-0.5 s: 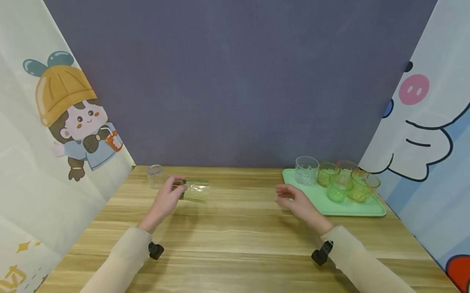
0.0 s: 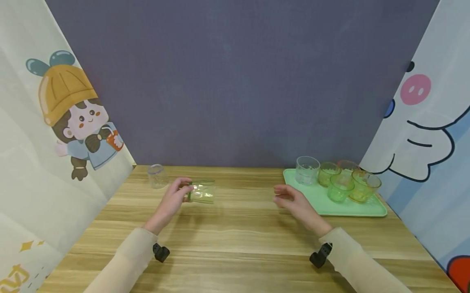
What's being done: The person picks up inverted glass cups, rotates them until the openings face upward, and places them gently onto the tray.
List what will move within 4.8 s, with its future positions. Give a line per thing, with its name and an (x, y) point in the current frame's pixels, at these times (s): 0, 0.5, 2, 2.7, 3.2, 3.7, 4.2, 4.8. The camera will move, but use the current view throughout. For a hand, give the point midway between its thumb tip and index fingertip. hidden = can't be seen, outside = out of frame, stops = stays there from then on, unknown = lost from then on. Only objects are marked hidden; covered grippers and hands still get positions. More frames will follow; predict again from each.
green glass cup: (201, 192) (206, 192) (226, 198) (233, 198) (238, 200) (243, 201) (244, 200) (248, 199)
left hand: (192, 183) (197, 185) (217, 191) (224, 191) (228, 193) (234, 195) (235, 194) (228, 192)
right hand: (277, 194) (271, 193) (262, 197) (258, 197) (256, 197) (256, 198) (256, 196) (259, 193)

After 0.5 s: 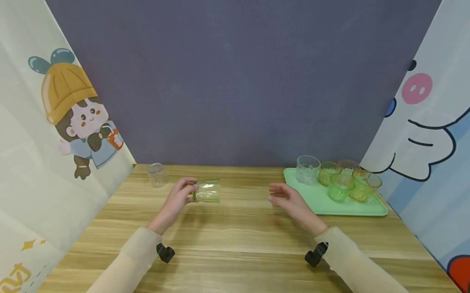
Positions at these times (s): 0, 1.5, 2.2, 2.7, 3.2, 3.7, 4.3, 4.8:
green glass cup: (206, 191) (227, 197) (233, 197) (238, 200) (243, 200) (244, 199) (248, 198) (254, 194)
left hand: (198, 184) (217, 190) (224, 190) (229, 192) (235, 194) (235, 193) (228, 191) (218, 188)
right hand: (272, 193) (263, 196) (258, 196) (256, 196) (257, 197) (257, 195) (260, 192) (262, 188)

